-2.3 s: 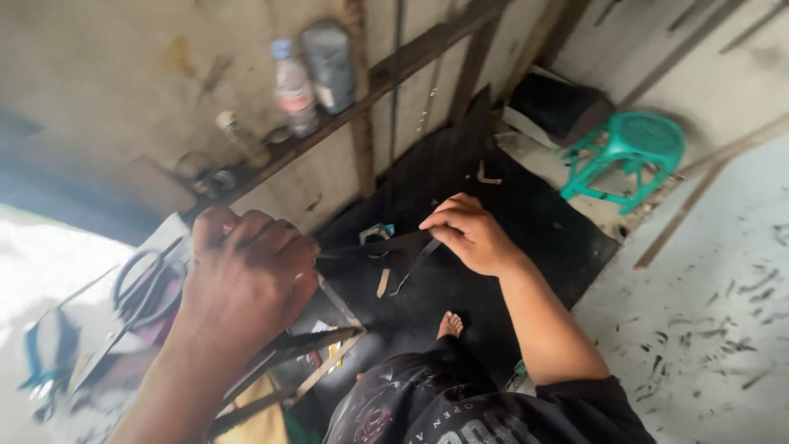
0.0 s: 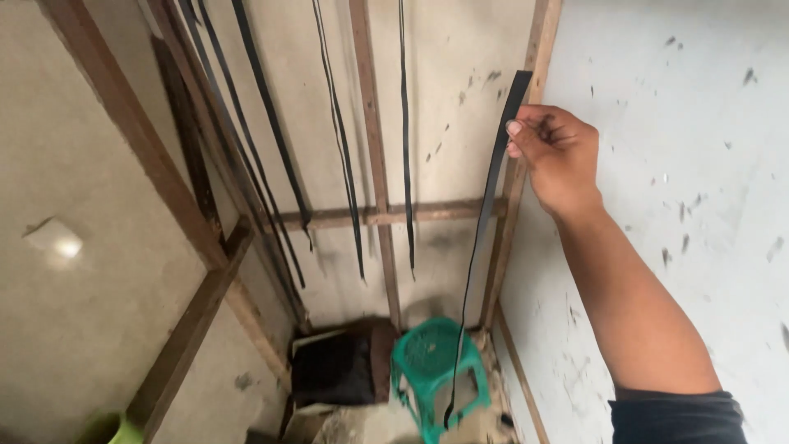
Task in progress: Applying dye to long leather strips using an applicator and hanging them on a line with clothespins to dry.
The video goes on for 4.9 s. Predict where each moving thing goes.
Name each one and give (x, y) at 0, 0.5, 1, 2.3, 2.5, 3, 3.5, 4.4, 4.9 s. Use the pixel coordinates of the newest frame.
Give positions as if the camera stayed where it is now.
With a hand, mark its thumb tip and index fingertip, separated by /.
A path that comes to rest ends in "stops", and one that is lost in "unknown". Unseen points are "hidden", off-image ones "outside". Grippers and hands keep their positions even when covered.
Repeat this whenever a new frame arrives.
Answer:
long black leather strip: (481, 234) (478, 145) (481, 115) (507, 63) (509, 60) (513, 56) (519, 51) (539, 47) (528, 44)
right hand: (514, 126)/(516, 115) (495, 46)/(495, 35) (498, 20)/(500, 17) outside outside outside outside outside outside

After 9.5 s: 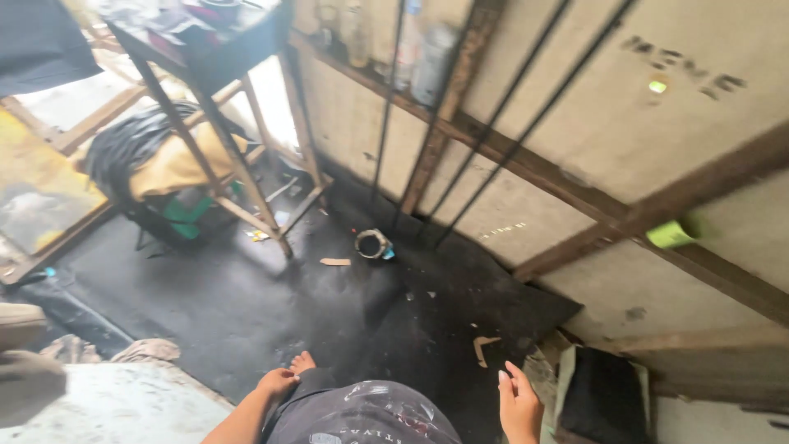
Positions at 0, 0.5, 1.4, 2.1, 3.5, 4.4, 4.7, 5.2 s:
long black leather strip: hidden hidden hidden hidden (128, 142) (100, 83) (125, 94) (146, 119)
left hand: (303, 377)/(297, 374) (208, 365)/(204, 368) (181, 305)/(182, 311) (120, 177)/(115, 171) (122, 151)/(120, 154) (93, 72)/(103, 72) (90, 51)/(96, 52) (78, 28)/(86, 32)
right hand: (504, 375)/(506, 365) (353, 296)/(354, 286) (268, 175)/(268, 172) (244, 180)/(250, 179) (192, 208)/(204, 211) (106, 89)/(105, 91) (164, 136)/(169, 142) (239, 246)/(245, 258)

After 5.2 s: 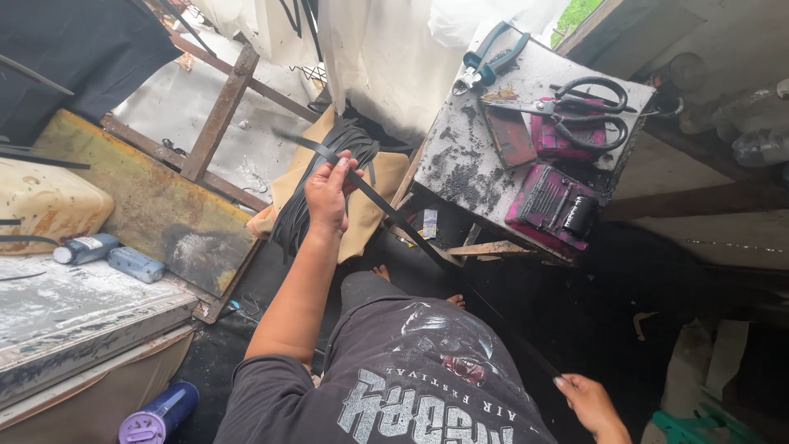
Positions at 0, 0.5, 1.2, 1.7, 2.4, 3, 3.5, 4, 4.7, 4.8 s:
long black leather strip: (425, 247) (383, 213) (405, 241) (524, 253) (540, 283) (553, 293) (554, 279) (530, 229) (561, 201) (566, 206)
left hand: (345, 160)/(350, 159) (319, 147)/(327, 140) (401, 186)/(421, 195) (500, 259)/(501, 261) (539, 303)/(519, 267) (556, 301)/(533, 271) (554, 287)/(534, 262) (462, 241)/(470, 220) (568, 223)/(583, 199) (577, 225)/(592, 203)
right hand: (558, 378)/(555, 382) (567, 397)/(569, 402) (510, 340)/(508, 331) (573, 289)/(597, 250) (590, 308)/(588, 294) (593, 318)/(596, 311) (597, 292)/(594, 288) (710, 243)/(680, 229) (592, 208)/(605, 210) (593, 206)/(601, 207)

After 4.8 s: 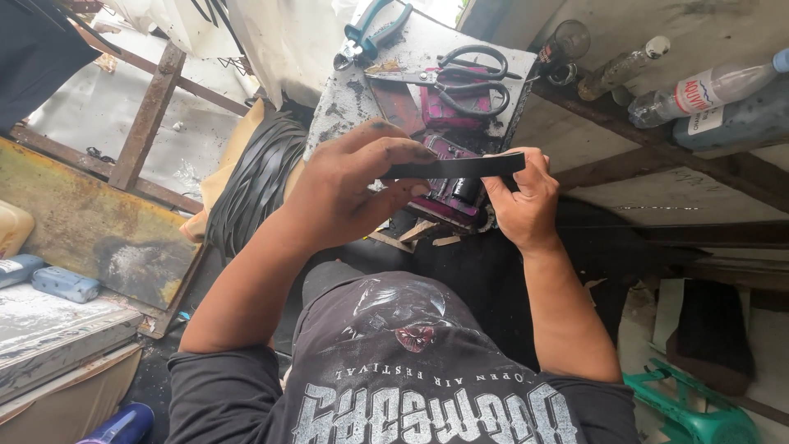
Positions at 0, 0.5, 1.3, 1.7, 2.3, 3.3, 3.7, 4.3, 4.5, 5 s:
long black leather strip: (444, 168) (419, 151) (364, 117) (369, 132) (419, 154) (490, 182) (506, 191) (497, 194) (466, 190) (408, 157)
left hand: (428, 179)/(431, 153) (396, 159)/(401, 134) (293, 97)/(292, 94) (315, 101)/(297, 117) (351, 120)/(353, 136) (435, 154)/(434, 167) (472, 171)/(464, 176) (481, 189)/(487, 185) (443, 199)/(457, 168) (334, 151)/(336, 137)
right hand: (488, 170)/(494, 170) (482, 170)/(490, 171) (477, 165)/(466, 163) (485, 173)/(471, 171) (529, 194)/(511, 191) (602, 225)/(586, 222) (621, 239)/(607, 235) (526, 203)/(518, 197) (514, 198)/(504, 196) (498, 181)/(486, 175)

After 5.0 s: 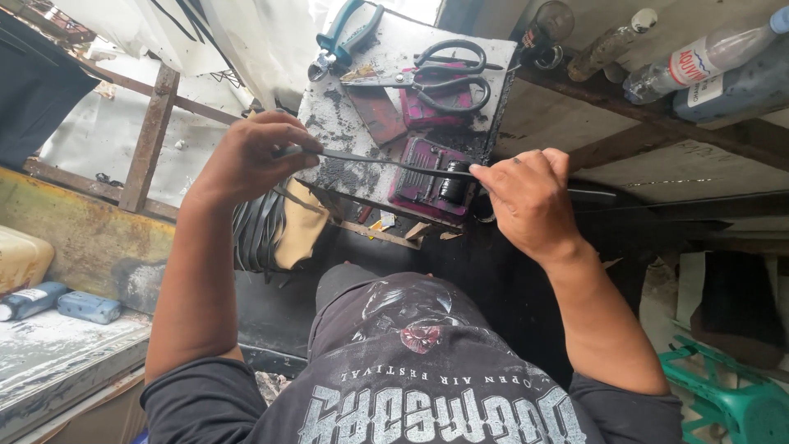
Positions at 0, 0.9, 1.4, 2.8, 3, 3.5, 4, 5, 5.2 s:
long black leather strip: (392, 163) (424, 171) (475, 187) (497, 219) (488, 217) (431, 191) (405, 163) (472, 184) (486, 186)
left hand: (318, 165)/(319, 150) (357, 149)/(355, 151) (408, 165)/(409, 162) (461, 219)/(465, 211) (452, 217)/(456, 215) (342, 192)/(345, 177) (330, 139)/(325, 146) (391, 158)/(387, 162) (407, 164)/(406, 168)
right hand: (487, 179)/(473, 174) (516, 194)/(498, 192) (571, 214)/(548, 211) (558, 226)/(537, 217) (542, 222)/(525, 215) (536, 194)/(524, 191) (515, 188)/(488, 185) (576, 212)/(552, 210) (595, 218)/(572, 215)

